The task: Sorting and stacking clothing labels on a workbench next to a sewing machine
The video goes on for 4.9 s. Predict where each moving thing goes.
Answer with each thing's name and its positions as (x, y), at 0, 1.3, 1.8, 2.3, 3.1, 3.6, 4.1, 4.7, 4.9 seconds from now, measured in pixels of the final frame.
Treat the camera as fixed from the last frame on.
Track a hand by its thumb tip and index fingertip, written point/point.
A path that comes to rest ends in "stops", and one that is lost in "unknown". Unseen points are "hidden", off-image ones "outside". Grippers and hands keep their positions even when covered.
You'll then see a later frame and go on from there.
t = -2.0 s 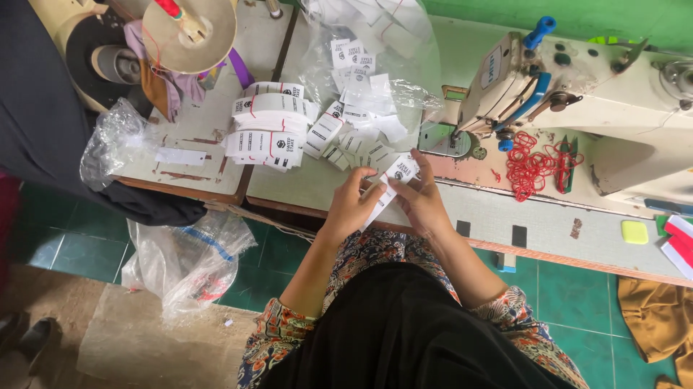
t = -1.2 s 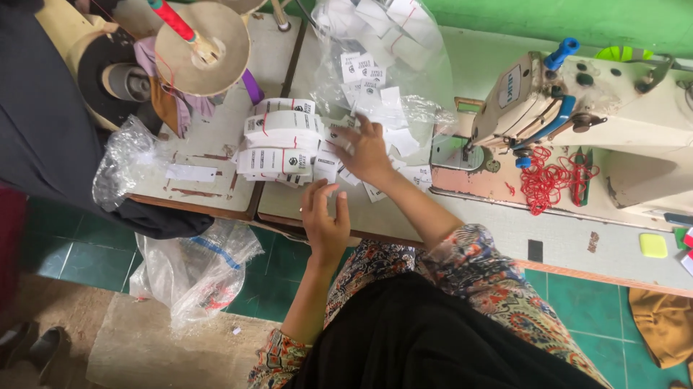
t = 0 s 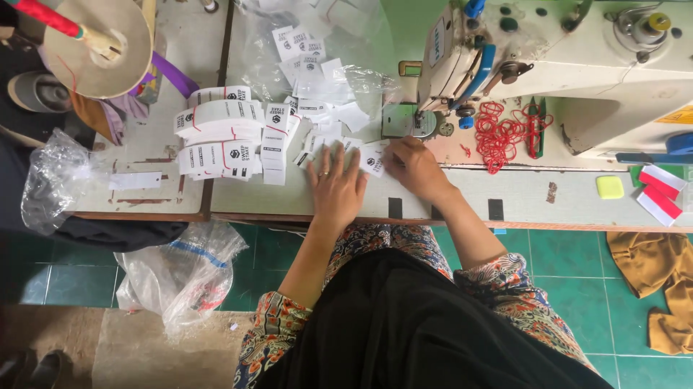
handful of white printed labels: hidden (348, 143) (341, 171) (344, 174) (361, 182) (354, 177) (356, 171) (364, 170) (365, 171)
left hand: (366, 172)/(357, 152) (324, 173)/(315, 149) (327, 157)/(345, 145) (339, 168)/(350, 157) (355, 173)/(361, 175) (348, 174)/(356, 169) (352, 170)/(357, 166) stops
right hand: (388, 162)/(385, 152) (371, 153)/(372, 130) (344, 183)/(347, 161) (377, 154)/(380, 157) (364, 179)/(365, 160) (402, 141)/(399, 143) (366, 170)/(373, 160) stops

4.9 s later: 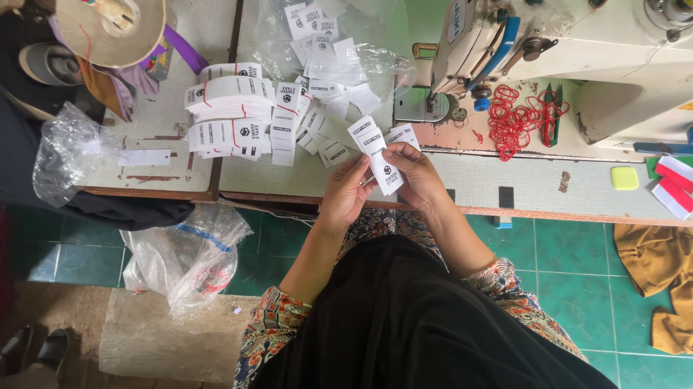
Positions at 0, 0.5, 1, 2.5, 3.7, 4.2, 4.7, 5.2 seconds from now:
handful of white printed labels: (376, 156) (372, 157) (361, 152) (369, 154) (378, 156) (375, 160) (373, 156) (368, 159)
white printed clothing label: (379, 160) (381, 162) (405, 152) hidden hidden hidden hidden hidden
left hand: (368, 157)/(370, 152) (369, 159)/(371, 156) (353, 154)/(357, 155) (364, 159)/(369, 158) (369, 162)/(372, 153) (370, 166)/(369, 160) (370, 165)/(369, 156) (363, 166)/(362, 153)
right hand: (383, 154)/(385, 149) (382, 155)/(384, 154) (413, 143)/(418, 142) (373, 160)/(377, 131) (386, 159)/(381, 144) (383, 162)/(379, 146) (379, 161)/(376, 145) (374, 167)/(375, 150)

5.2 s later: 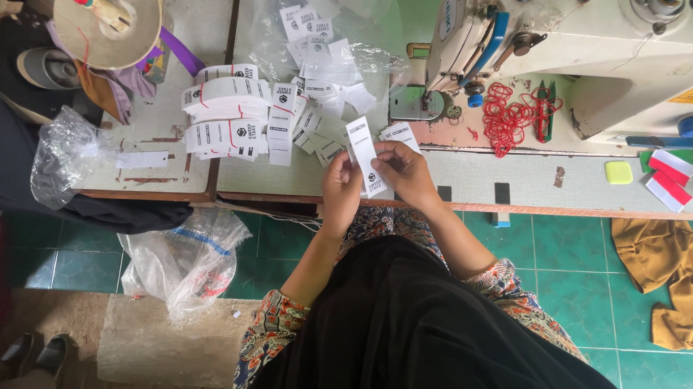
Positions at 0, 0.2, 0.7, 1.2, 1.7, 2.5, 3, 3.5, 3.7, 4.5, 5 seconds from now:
handful of white printed labels: (365, 158) (365, 165) (355, 159) (373, 167) (369, 171) (372, 160) (361, 161) (378, 165) hidden hidden hidden
white printed clothing label: (365, 156) (366, 163) (405, 146) (400, 135) (400, 135) (400, 135) hidden hidden hidden hidden hidden
white printed clothing label: hidden hidden hidden hidden (380, 178) (386, 165) (411, 146) (399, 135) hidden hidden hidden
white printed clothing label: hidden hidden hidden hidden hidden hidden hidden (378, 165) (400, 142) (401, 131) (401, 131)
thin bunch of white printed labels: hidden hidden hidden hidden hidden hidden hidden hidden hidden (295, 126) (320, 136)
left hand: (361, 164)/(359, 152) (360, 166)/(356, 153) (357, 165)/(349, 152) (365, 162)/(364, 158) (352, 153)/(360, 163) (376, 170)/(376, 161) (353, 158)/(355, 159) (372, 164)/(376, 162) (353, 165)/(355, 159) (330, 162)/(325, 152) (331, 136)/(341, 133)
right hand: (371, 165)/(372, 148) (365, 177)/(369, 154) (413, 152)/(418, 135) (378, 167)/(378, 135) (381, 169)/(378, 165) (384, 153)/(381, 149) (417, 133)/(414, 133) (383, 162)/(379, 146) (408, 141)/(407, 119) (344, 135)/(353, 127) (379, 180)/(378, 143)

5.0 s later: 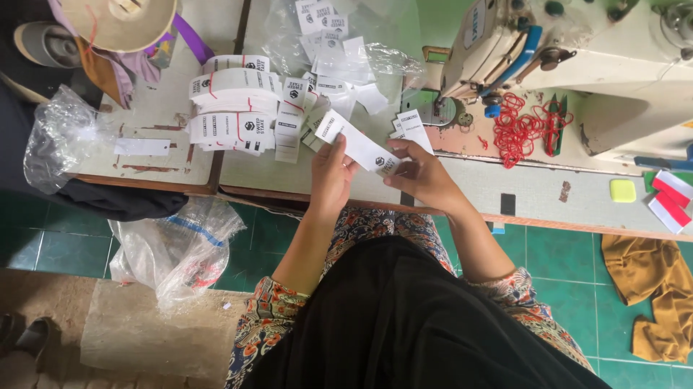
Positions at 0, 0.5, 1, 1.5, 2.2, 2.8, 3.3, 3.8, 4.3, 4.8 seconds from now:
thin bunch of white printed labels: (357, 144) (369, 146) (357, 152) (406, 145) (410, 139) stops
handful of white printed labels: hidden hidden hidden hidden (332, 128) (351, 123) (339, 127) (352, 124) (369, 157) (367, 162)
left hand: (341, 134)/(350, 132) (343, 136)/(353, 134) (360, 151)/(369, 153) (355, 162)/(355, 151) (320, 160)/(318, 138) (315, 143)/(323, 117) (330, 162)/(337, 146) (353, 145)/(352, 135) (366, 151)/(378, 151) (375, 159)/(380, 155)
right hand: (388, 183)/(389, 145) (394, 158)/(392, 156) (381, 169)/(382, 152) (428, 155)/(431, 131) (341, 153)/(359, 143) (382, 134)/(386, 124) (357, 135)/(362, 116) (354, 147)/(353, 139) (378, 141)/(375, 129) (405, 143)/(398, 147)

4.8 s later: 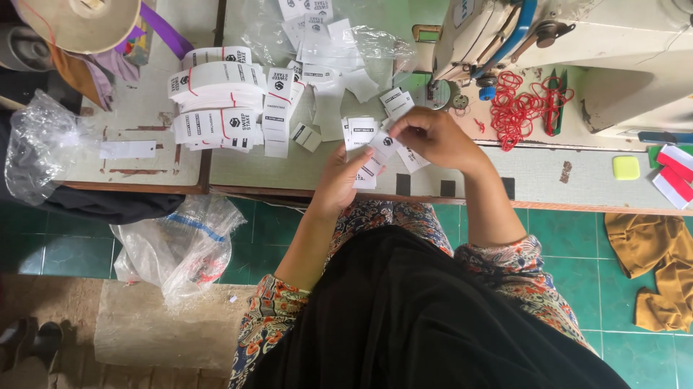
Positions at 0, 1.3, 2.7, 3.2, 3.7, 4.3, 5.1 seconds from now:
handful of white printed labels: (361, 151) (358, 136) (365, 141) (362, 140) (362, 138) (360, 139) (355, 139)
white printed clothing label: (376, 156) (408, 118) (408, 118) hidden hidden hidden hidden
white printed clothing label: hidden hidden (366, 142) (414, 133) (415, 131) hidden hidden
white printed clothing label: hidden hidden hidden hidden hidden (384, 136) (415, 130)
left hand: (369, 148)/(373, 143) (361, 135)/(366, 127) (358, 139)/(365, 132) (357, 139)/(363, 130) (360, 135)/(364, 127) (357, 138)/(362, 131) (352, 138)/(355, 133)
right hand: (398, 130)/(391, 134) (384, 149)/(390, 135) (377, 152)/(381, 138) (426, 132)/(429, 118) (388, 160)/(388, 149) (397, 144)/(396, 141) (370, 161)/(376, 151)

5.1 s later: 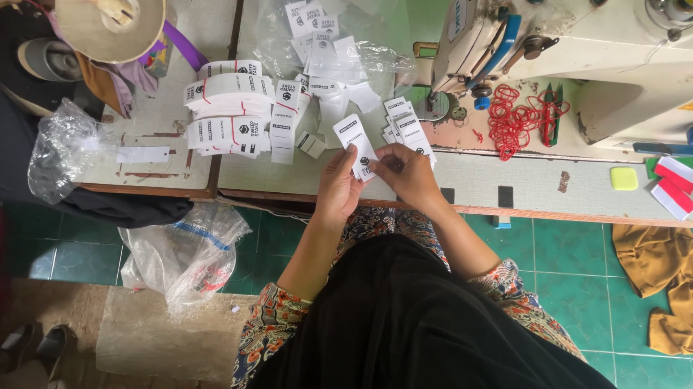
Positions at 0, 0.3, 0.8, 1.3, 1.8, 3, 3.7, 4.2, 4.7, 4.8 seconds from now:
handful of white printed labels: (357, 147) (355, 146) (362, 143) (361, 147) (367, 148) (373, 149) (383, 154) (417, 142) (400, 137) (400, 137)
white printed clothing label: (357, 147) (391, 132) (411, 137) (411, 137) (411, 137) hidden hidden hidden hidden hidden
white printed clothing label: hidden hidden hidden hidden (367, 148) (420, 134) hidden hidden hidden hidden
left hand: (355, 146)/(358, 141) (352, 146)/(358, 140) (360, 144)/(362, 140) (358, 144)/(361, 140) (362, 152)/(361, 145) (367, 157)/(367, 151) (376, 154)/(375, 149) (374, 161)/(380, 152) (337, 153)/(342, 146) (331, 152)/(336, 147)
right hand: (372, 168)/(377, 158) (405, 146)/(408, 140) (376, 164)/(379, 153) (373, 169)/(379, 154) (381, 165)/(379, 156) (425, 115)/(420, 117) (386, 143)/(392, 128) (420, 132)/(417, 108) (327, 112)/(328, 67) (313, 107)/(324, 68)

